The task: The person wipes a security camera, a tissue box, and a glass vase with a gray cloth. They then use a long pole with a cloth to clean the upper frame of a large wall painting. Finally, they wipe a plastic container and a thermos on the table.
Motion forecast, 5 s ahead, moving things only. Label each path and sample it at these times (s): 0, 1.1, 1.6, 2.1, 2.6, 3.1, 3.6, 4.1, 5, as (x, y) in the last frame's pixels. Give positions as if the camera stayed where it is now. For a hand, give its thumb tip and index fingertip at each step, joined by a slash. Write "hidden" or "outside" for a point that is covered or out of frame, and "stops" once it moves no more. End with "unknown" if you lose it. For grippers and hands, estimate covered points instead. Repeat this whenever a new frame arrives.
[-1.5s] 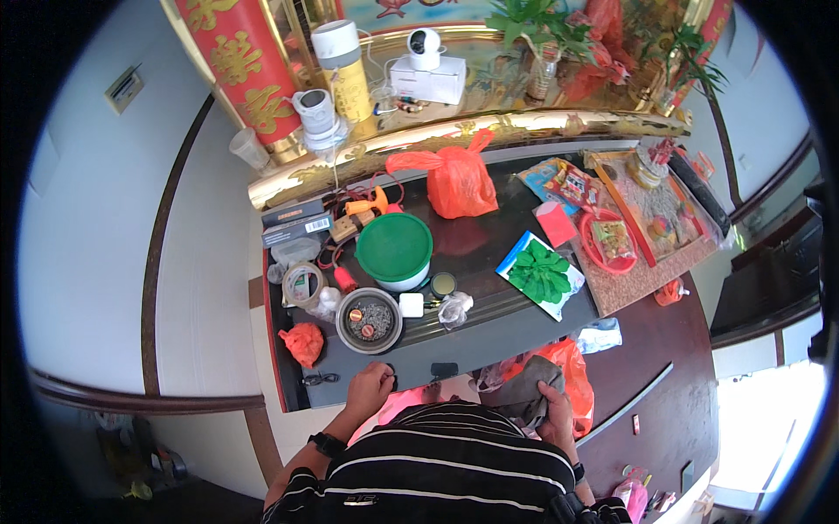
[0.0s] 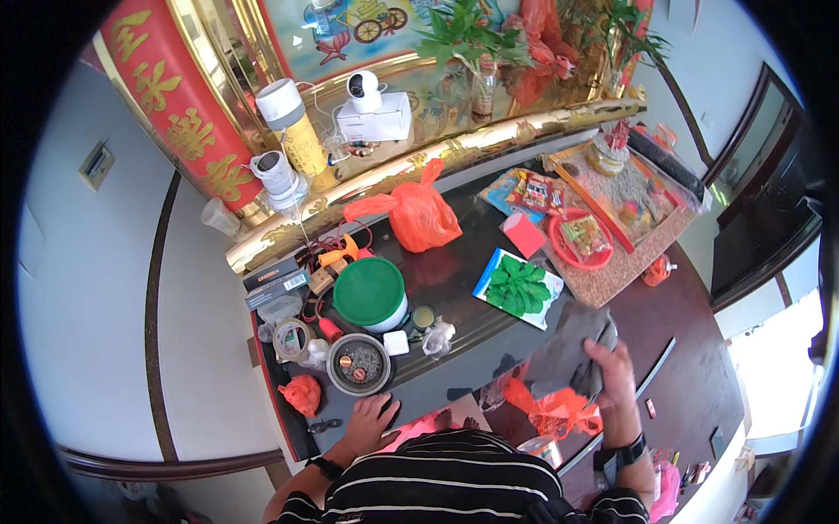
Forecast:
gray cloth: (572, 351) (445, 103) (426, 119) (462, 155) (543, 227) (584, 350) (587, 423) (568, 472) (539, 498)
left hand: (400, 433)/(399, 403) (394, 401)/(398, 376) (392, 391)/(396, 366) (396, 404)/(400, 380) (388, 422)/(395, 404) (379, 419)/(383, 395) (385, 430)/(384, 395) (388, 431)/(388, 396) (392, 432)/(392, 397)
right hand: (587, 344)/(579, 325) (441, 110)/(455, 88) (429, 123)/(426, 113) (457, 148)/(454, 139) (567, 214)/(546, 201) (608, 338)/(589, 321) (607, 412)/(596, 401) (590, 465)/(581, 450) (562, 495)/(548, 477)

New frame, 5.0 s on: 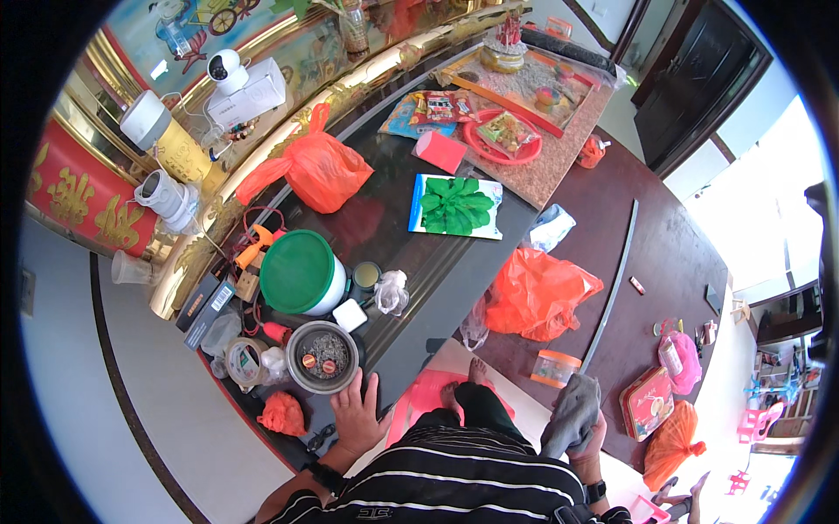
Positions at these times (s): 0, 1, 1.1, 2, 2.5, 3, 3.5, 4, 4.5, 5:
gray cloth: (572, 415) (602, 437) (600, 437) (598, 425) (621, 413) (614, 454) (613, 469) (606, 456) (601, 449) (606, 442)
left hand: (391, 412)/(373, 376) (381, 411)/(367, 374) (381, 411)/(367, 374) (376, 415)/(365, 377) (351, 403)/(357, 373) (346, 383)/(347, 357) (349, 378)/(346, 351) (354, 377)/(339, 351) (529, 378)/(535, 353) (555, 371)/(566, 336)
right hand: (594, 403)/(571, 390) (628, 428)/(611, 410) (626, 428)/(608, 411) (614, 410)/(598, 403) (639, 399)/(623, 391) (631, 445)/(622, 438) (627, 464)/(619, 456) (621, 448)/(613, 442) (616, 439)/(608, 431) (614, 443)/(609, 434)

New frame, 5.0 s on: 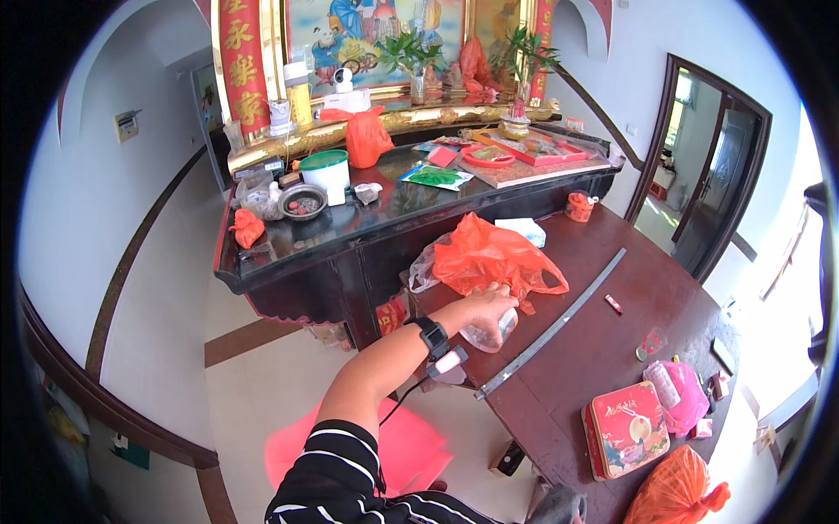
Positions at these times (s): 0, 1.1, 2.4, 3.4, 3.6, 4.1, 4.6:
gray cloth: (561, 506) (544, 473) outside outside outside outside (172, 478)
clear round container with orange rims: (490, 326) (518, 308) stops
left hand: (495, 343)/(513, 306) (449, 386)/(451, 383) outside outside outside outside (156, 467)/(167, 465)
right hand: (573, 506)/(568, 497) (569, 463)/(553, 453) outside/(416, 521) outside outside (212, 508)/(220, 521) (191, 469)/(192, 440)

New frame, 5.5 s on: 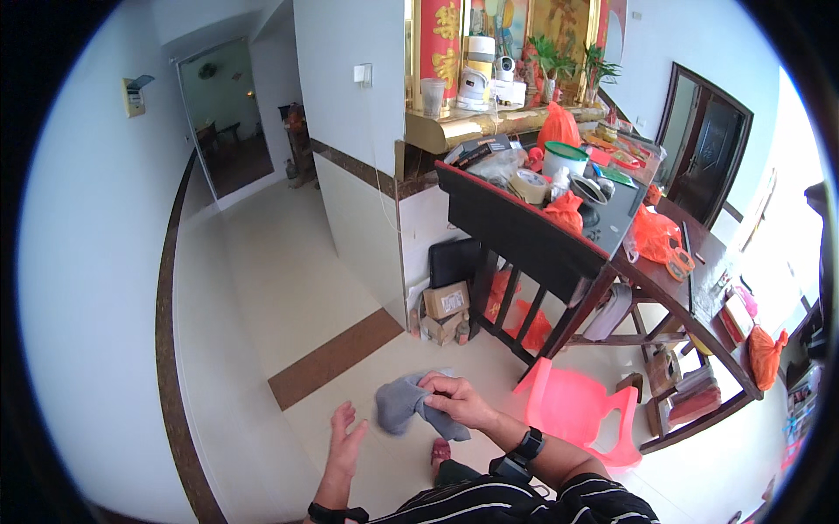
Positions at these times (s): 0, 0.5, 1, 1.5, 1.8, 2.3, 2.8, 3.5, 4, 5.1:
gray cloth: (413, 403) (394, 280) (468, 172) (518, 101) (524, 115) (515, 110) (511, 112) (521, 145) (550, 133) (511, 115)
left hand: (365, 422)/(351, 402) (384, 279)/(387, 271) (361, 196)/(367, 194) (357, 148)/(361, 145) (362, 131)/(365, 126) (363, 144)/(364, 141) (365, 153)/(368, 150) (366, 161)/(368, 159) (356, 178)/(358, 177) (370, 188)/(372, 186)
right hand: (425, 402)/(423, 401) (399, 293)/(403, 247) (466, 172)/(479, 152) (508, 86)/(515, 81) (521, 107)/(523, 105) (516, 115)/(518, 114) (508, 119)/(512, 117) (514, 130)/(522, 131) (538, 144)/(543, 136) (512, 100)/(514, 104)

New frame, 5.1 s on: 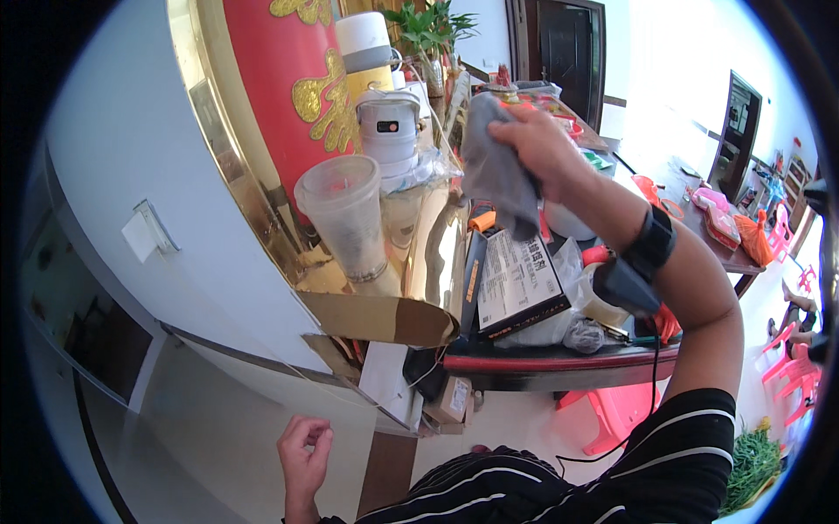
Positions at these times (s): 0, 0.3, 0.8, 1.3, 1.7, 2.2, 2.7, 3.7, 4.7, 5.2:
gray cloth: (496, 164) (458, 192) (463, 185) (420, 260) (410, 197) (411, 206) (415, 249) (419, 276) (705, 342) (713, 362)
flat black and white printed box: (472, 282) (461, 297) (442, 323) (423, 348) (423, 347) (422, 346) (419, 346) (422, 347) (396, 416) (434, 454)
left hand: (327, 432)/(328, 428) (329, 437)/(328, 433) (387, 406)/(389, 386) (399, 304)/(421, 301) (396, 324)/(404, 317) (389, 325)/(397, 316) (393, 328)/(400, 318) (395, 322)/(407, 314) (330, 454)/(346, 419) (317, 481)/(348, 410)
right hand: (490, 133)/(485, 136) (455, 181)/(454, 172) (450, 182)/(465, 172) (438, 293)/(431, 226) (414, 204)/(405, 177) (413, 219)/(406, 203) (438, 280)/(428, 250) (450, 299)/(423, 268) (727, 326)/(722, 293) (736, 351)/(733, 322)

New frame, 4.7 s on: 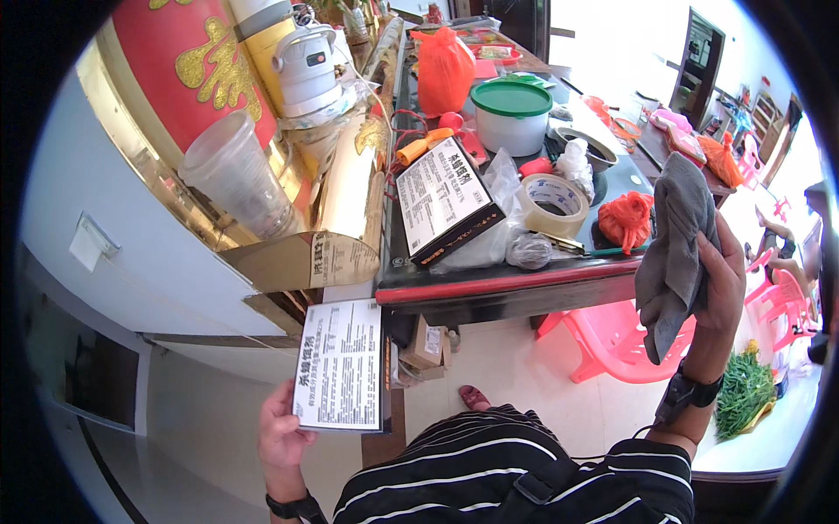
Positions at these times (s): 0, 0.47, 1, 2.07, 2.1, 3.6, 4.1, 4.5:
gray cloth: (675, 252) (688, 276) (685, 258) (315, 140) (308, 148) (208, 162) outside (212, 95)
clear lidded plastic cup: (239, 177) (239, 177) (239, 177) (181, 319) (182, 325) (198, 374) (201, 375) (198, 364)
flat black and white printed box: (341, 365) (358, 396) (521, 182) stops
left hand: (292, 418)/(305, 379) (265, 446)/(287, 366) (406, 273)/(320, 219) (215, 320)/(175, 299) (216, 325)/(177, 304) (234, 379)/(198, 358) (237, 383)/(198, 358) (233, 371)/(193, 349)
right hand: (699, 233)/(687, 197) (713, 263)/(705, 232) (715, 246)/(707, 211) (318, 160)/(316, 149) (316, 170)/(312, 158) (254, 192)/(203, 193) outside (204, 115)/(223, 27)

